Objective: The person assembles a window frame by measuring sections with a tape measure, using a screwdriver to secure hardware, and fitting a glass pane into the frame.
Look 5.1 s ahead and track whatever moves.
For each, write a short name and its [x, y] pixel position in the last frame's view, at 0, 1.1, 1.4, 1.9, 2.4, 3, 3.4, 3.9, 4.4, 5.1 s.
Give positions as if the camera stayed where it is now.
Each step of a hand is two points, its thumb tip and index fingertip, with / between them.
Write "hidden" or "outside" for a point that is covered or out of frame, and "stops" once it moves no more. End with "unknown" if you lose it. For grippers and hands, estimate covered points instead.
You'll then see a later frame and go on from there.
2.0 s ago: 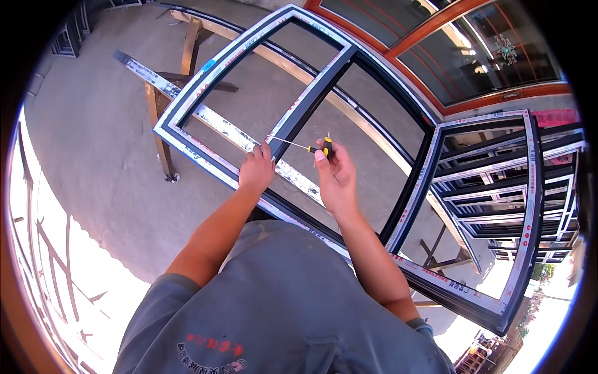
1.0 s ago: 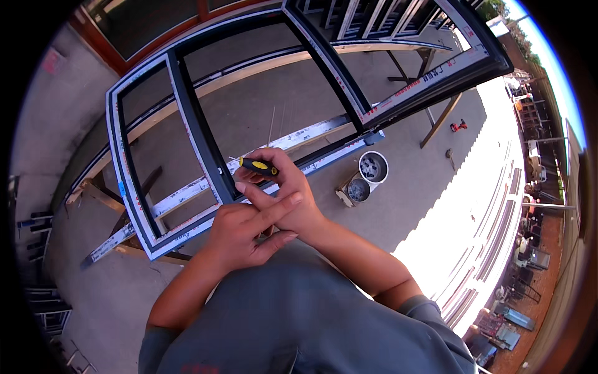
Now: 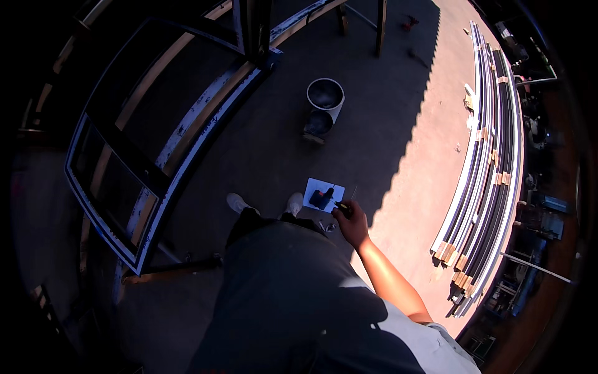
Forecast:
yellow and black T-handle screwdriver: [343, 208] [335, 188] [345, 190] [367, 191] [371, 161] [375, 146] [357, 162] [348, 152] [350, 152] [353, 156]
right hand: [334, 210]/[340, 204] [328, 193]/[332, 188] [340, 194]/[343, 188] [361, 192]/[362, 190] [365, 159]/[367, 161] [371, 145]/[374, 147] [354, 160]/[356, 161] [346, 154]/[348, 150] [348, 153]/[349, 149] [350, 157]/[352, 153]

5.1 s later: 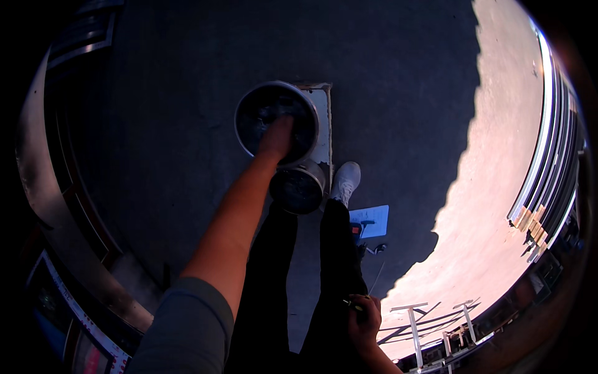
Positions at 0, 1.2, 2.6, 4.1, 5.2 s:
yellow and black T-handle screwdriver: [356, 307] [325, 356] outside outside [149, 373]
left hand: [292, 133]/[291, 122] [315, 351]/[307, 349] outside outside outside
right hand: [352, 306]/[354, 301] [317, 363]/[317, 351] outside outside outside/[142, 363]

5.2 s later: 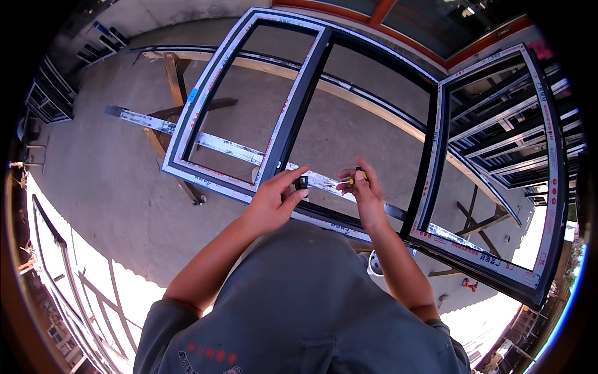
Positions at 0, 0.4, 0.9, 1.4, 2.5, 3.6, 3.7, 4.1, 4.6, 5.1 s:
yellow and black T-handle screwdriver: [356, 179] [352, 187] [306, 170] [277, 173] [278, 185] [278, 191] stops
small black hardware fitting: [302, 182] [300, 188] [273, 186] [276, 190] [273, 195] hidden hidden hidden hidden hidden
left hand: [304, 195]/[308, 167] [306, 206]/[308, 174] [282, 194]/[275, 186] [271, 198]/[272, 196] [272, 197]/[268, 193] [282, 209]/[249, 181] [283, 203]/[252, 176] [281, 199]/[255, 182] stops
right hand: [360, 171]/[354, 159] [352, 188]/[344, 181] [302, 175]/[309, 164] [277, 178]/[277, 171] [280, 187]/[284, 182] [278, 198]/[283, 192] stops

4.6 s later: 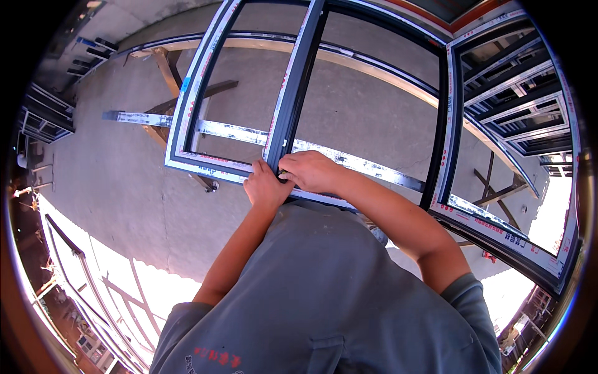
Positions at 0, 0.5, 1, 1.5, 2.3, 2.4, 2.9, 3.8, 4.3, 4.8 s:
yellow and black T-handle screwdriver: [282, 173] [282, 174] [282, 173] [280, 169] [287, 171] [288, 176] [291, 155] [286, 165] [288, 162] [292, 168]
left hand: [289, 179]/[261, 164] [288, 179]/[262, 164] [287, 181]/[263, 162] [279, 200]/[279, 179] [278, 194]/[287, 176] stops
right hand: [286, 179]/[290, 173] [286, 180]/[290, 173] [284, 179]/[288, 173] [280, 177]/[285, 170] [293, 168]/[283, 161] [296, 173]/[282, 168] [287, 161]/[286, 147] [291, 176]/[289, 162] [299, 164]/[286, 157] [289, 166]/[284, 152]

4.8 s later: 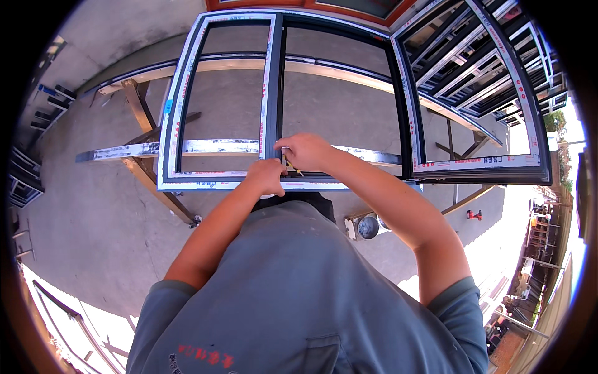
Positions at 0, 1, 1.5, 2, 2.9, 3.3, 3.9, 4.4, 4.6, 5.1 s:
yellow and black T-handle screwdriver: [289, 163] [282, 159] [291, 167] [288, 162] [278, 149] [284, 161] [288, 168] [281, 147] [279, 156] [282, 153]
right hand: [286, 161]/[278, 151] [287, 165]/[286, 155] [292, 169]/[286, 161] [288, 166]/[279, 154] [279, 157]/[277, 145] [290, 165]/[285, 158] [297, 173]/[284, 160] [281, 155]/[284, 148] [294, 158]/[283, 155] [284, 163]/[277, 153]

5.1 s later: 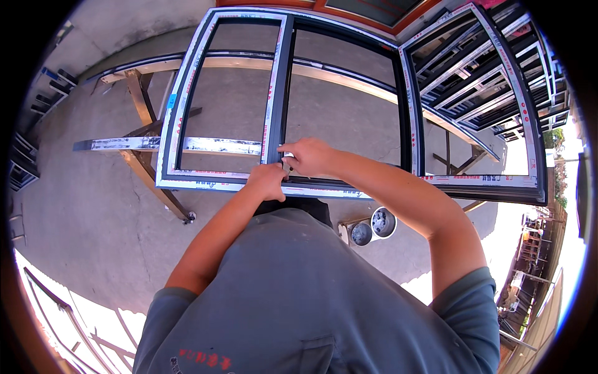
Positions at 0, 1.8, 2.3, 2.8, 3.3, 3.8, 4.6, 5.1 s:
left hand: [279, 198]/[282, 181] [279, 199]/[282, 181] [279, 199]/[283, 181] [279, 198]/[282, 181] [280, 198]/[283, 181] [279, 199]/[282, 181] [279, 199]/[282, 182] [284, 179]/[280, 179]

